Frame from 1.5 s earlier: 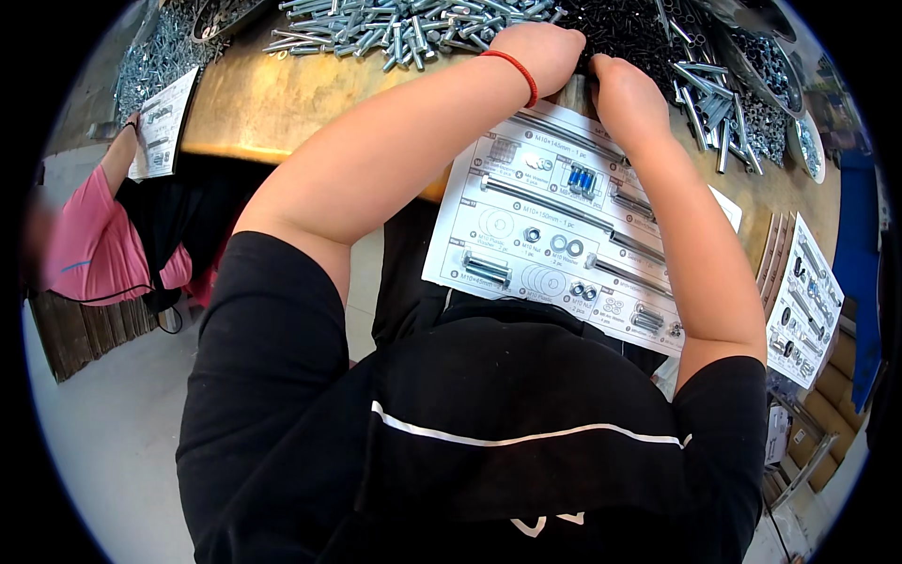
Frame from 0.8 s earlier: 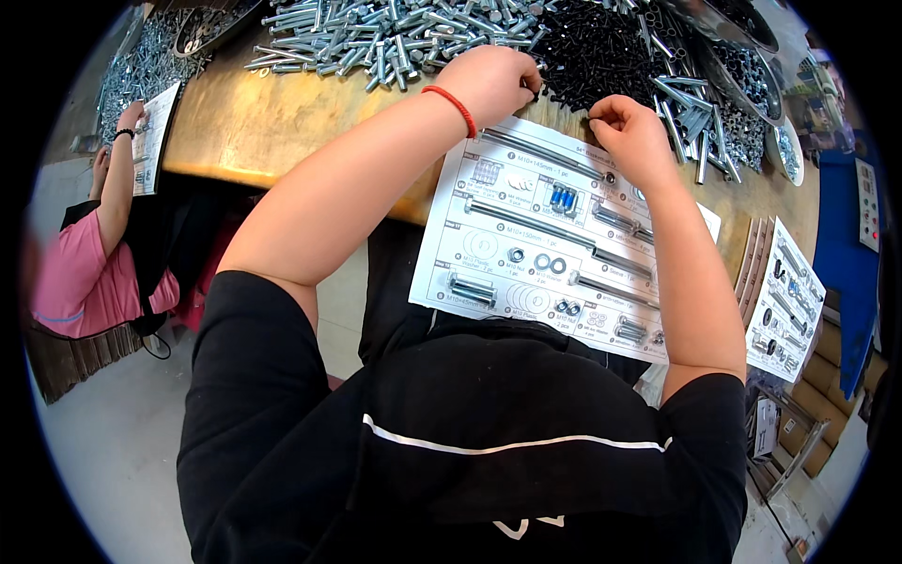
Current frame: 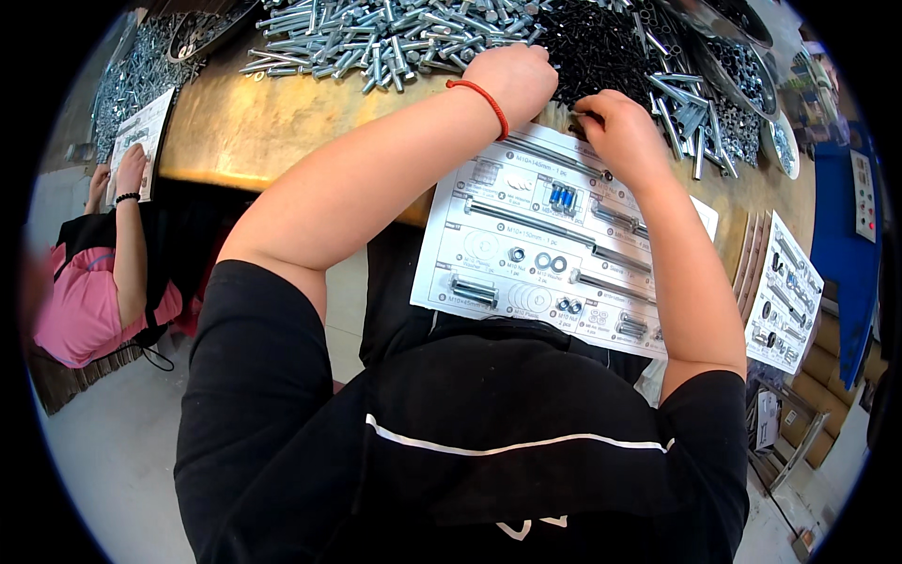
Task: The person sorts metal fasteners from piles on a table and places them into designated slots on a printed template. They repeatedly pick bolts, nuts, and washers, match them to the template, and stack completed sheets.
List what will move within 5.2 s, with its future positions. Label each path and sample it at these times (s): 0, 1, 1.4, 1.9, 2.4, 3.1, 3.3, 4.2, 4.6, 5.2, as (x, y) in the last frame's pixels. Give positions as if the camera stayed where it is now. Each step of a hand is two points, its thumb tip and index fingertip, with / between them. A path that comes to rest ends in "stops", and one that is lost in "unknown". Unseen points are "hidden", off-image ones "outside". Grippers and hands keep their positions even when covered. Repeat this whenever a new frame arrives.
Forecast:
small black screws: (547, 87) (474, 167) stops
small black screws: (575, 113) (490, 163) (478, 172) (494, 177) stops
left hand: (525, 85)/(529, 85) (472, 179)/(475, 166) (452, 175)/(452, 159) (495, 91)/(494, 94) (495, 86)/(497, 82) (501, 190)/(492, 183) (489, 186)/(481, 175) (453, 41)/(443, 29) outside unknown
right hand: (585, 117)/(580, 110) (505, 168)/(503, 164) (493, 188)/(489, 184) (544, 99)/(535, 96) (642, 124)/(641, 117) (517, 165)/(517, 165) (508, 165)/(508, 166) (757, 27)/(763, 44) (814, 181)/(815, 185) (757, 94)/(755, 84)

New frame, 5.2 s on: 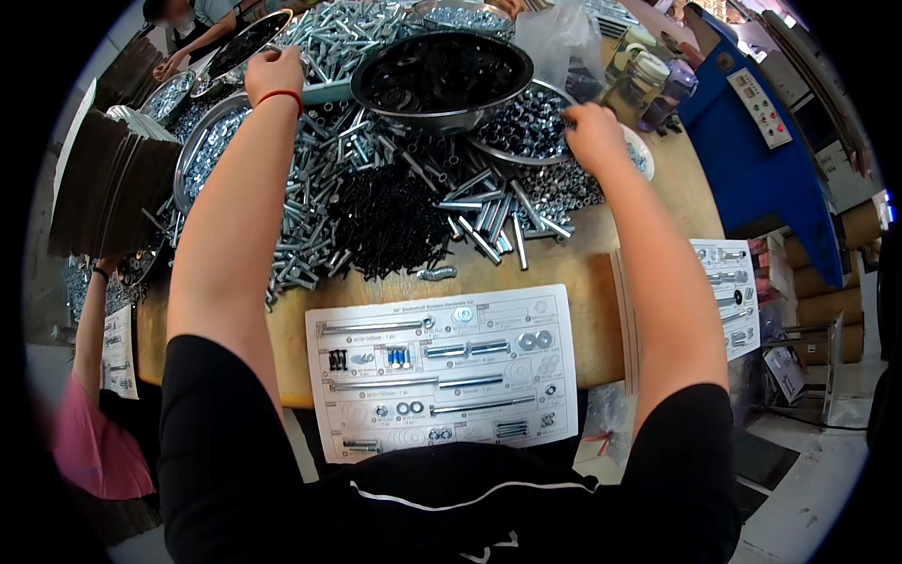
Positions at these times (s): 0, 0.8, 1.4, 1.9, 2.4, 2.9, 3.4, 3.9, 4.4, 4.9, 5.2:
few small silver nuts: hidden hidden hidden hidden (551, 250) (557, 253) (563, 255) (488, 271) (507, 318) (541, 345) (558, 359)
few small silver nuts: hidden hidden hidden hidden hidden (574, 293) (578, 264) (563, 240) (571, 241) (577, 258) (574, 358)
left hand: (295, 47)/(283, 58) (497, 317)/(496, 310) (543, 232)/(552, 223) (506, 208)/(509, 196) (549, 267)/(547, 248) (550, 256)/(540, 251) (557, 263)/(559, 254) (481, 278)/(480, 264) (503, 321)/(504, 310) (550, 366)/(546, 360) (542, 366)/(544, 356)
right hand: (570, 129)/(565, 120) (541, 317)/(547, 302) (569, 238)/(568, 224) (558, 226)/(562, 207) (569, 272)/(575, 254) (574, 295)/(578, 284) (576, 264)/(581, 264) (561, 238)/(565, 230) (575, 222)/(580, 222) (573, 257)/(579, 248) (571, 360)/(569, 350)

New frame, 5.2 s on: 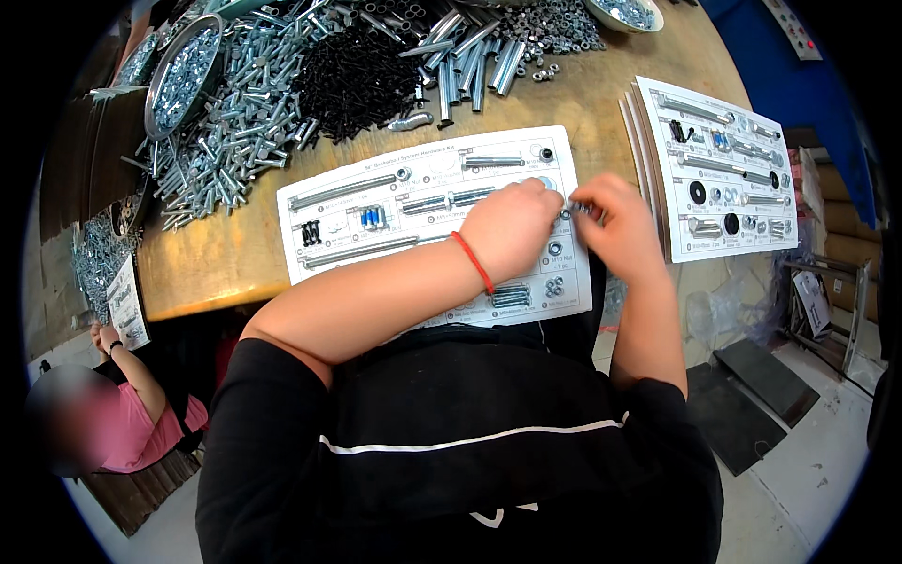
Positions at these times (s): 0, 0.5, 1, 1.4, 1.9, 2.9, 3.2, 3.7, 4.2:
few small silver nuts: (581, 209) (564, 215) stops
stack of spring washers: hidden hidden hidden (443, 114) (446, 109) (461, 302) stops
left hand: (546, 223)/(547, 212) (541, 233)/(538, 217) (332, 226)/(320, 206) (256, 239)/(251, 237) (258, 241)/(255, 238) (243, 255)/(239, 244) (290, 298)/(282, 280) (343, 308)/(335, 291) (363, 307)/(356, 291)
right hand: (580, 216)/(576, 203) (566, 229)/(563, 200) (551, 157)/(550, 143) (455, 123)/(452, 105) (448, 122)/(452, 107) (493, 308)/(486, 286) (564, 250)/(560, 218) outside outside

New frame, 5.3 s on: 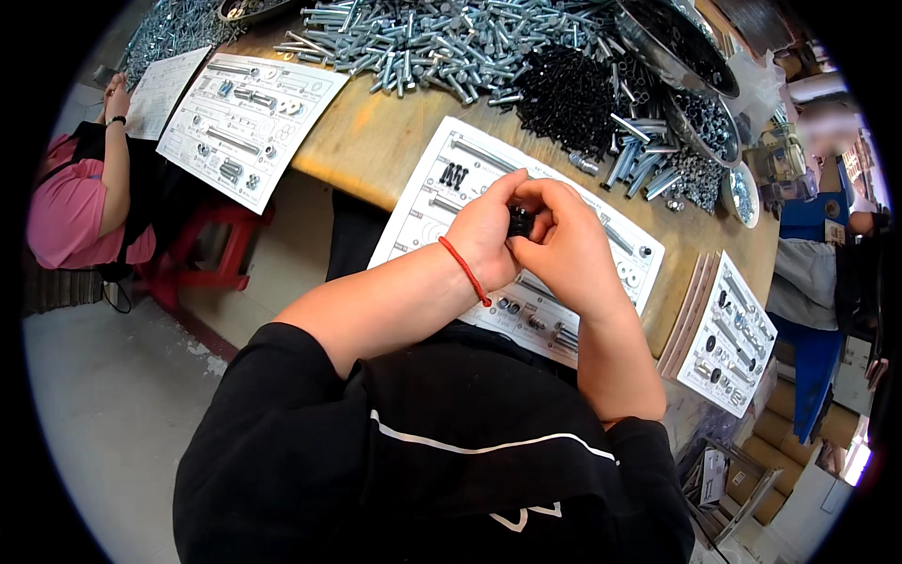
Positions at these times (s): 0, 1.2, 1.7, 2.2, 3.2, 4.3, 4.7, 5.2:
black plastic washer: (520, 221) (493, 298) (485, 296) (478, 293) (478, 293) (478, 293) (478, 293) hidden
black plastic washer: hidden (408, 222) (455, 281) (451, 245) (442, 232) (442, 232) (442, 232) hidden
black plastic washer: hidden (418, 219) (459, 281) (417, 284) (605, 291) (598, 287) (598, 287) hidden
left hand: (516, 173)/(536, 191) (434, 250)/(447, 225) (458, 303)/(477, 276) (419, 309)/(433, 286) (459, 275)/(478, 255) (394, 195)/(393, 174) (387, 177)/(393, 165) (393, 173)/(405, 167)
right hand: (521, 240)/(519, 204) (495, 308)/(504, 289) (472, 305)/(464, 271) (457, 258)/(470, 235) (608, 303)/(611, 281) (643, 332)/(652, 316) (618, 315)/(633, 299) (617, 336)/(639, 317)

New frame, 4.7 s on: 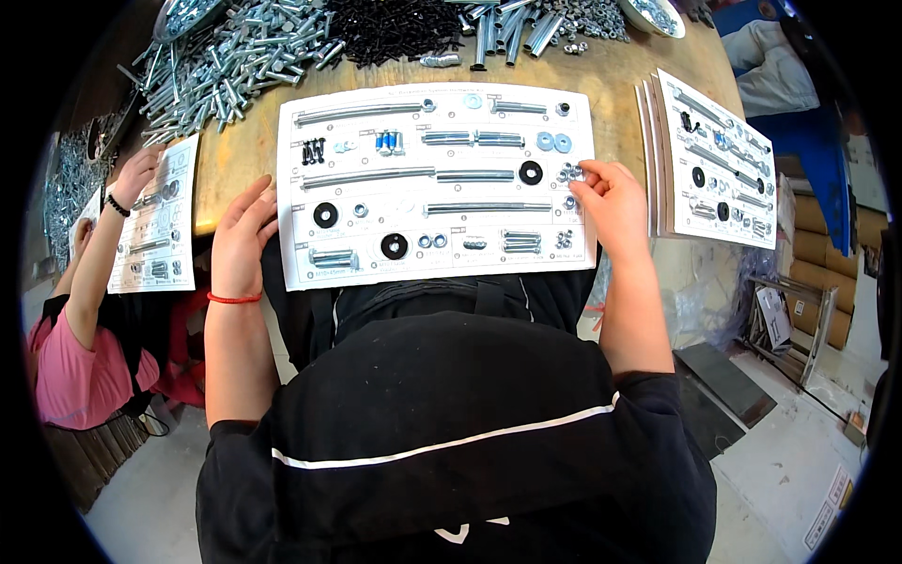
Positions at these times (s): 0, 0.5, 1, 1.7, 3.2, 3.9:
printed hardware template sheet: (437, 180) (438, 180) (449, 167) (709, 174) (726, 152) (726, 152)
printed hardware template sheet: (152, 219) (152, 219) (152, 219) (152, 219) (206, 206) (237, 209)
left hand: (260, 195)/(269, 179) (275, 185)/(286, 172) (252, 184)/(266, 161) (618, 118)/(614, 106) (161, 273)/(168, 267) (169, 278)/(172, 264)
right hand: (575, 192)/(583, 166) (583, 214)/(599, 183) (630, 196)/(645, 168) (785, 216)/(790, 214) (312, 190)/(295, 181) (288, 250)/(283, 240)

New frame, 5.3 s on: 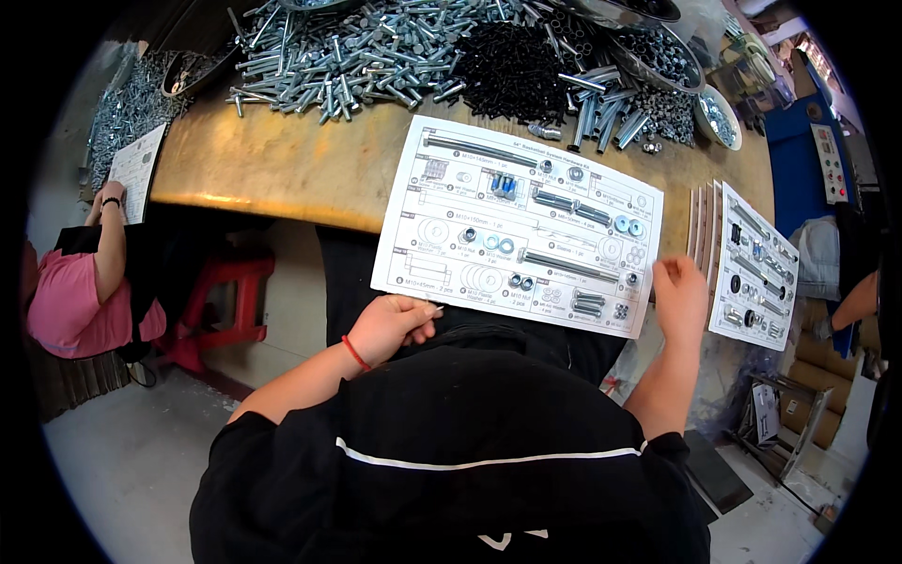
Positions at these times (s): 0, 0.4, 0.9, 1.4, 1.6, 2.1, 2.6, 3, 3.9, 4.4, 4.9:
stack of spring washers: (551, 134) (566, 135) (569, 137) (561, 304) (552, 298) stops
left hand: (430, 311)/(435, 321) (340, 294)/(313, 303) (310, 195)/(299, 222) (349, 162)/(334, 179) (349, 165)/(334, 180) (362, 199)/(358, 196) (365, 201)/(360, 198) stops
right hand: (655, 264)/(659, 259) (568, 147)/(567, 133) (567, 144)/(568, 131) (558, 308)/(559, 293) (559, 308)/(559, 293) (552, 306)/(552, 293) (549, 299)/(552, 287) (545, 301)/(546, 282) (588, 282)/(592, 268) (568, 147)/(574, 138) (594, 147)/(609, 154)

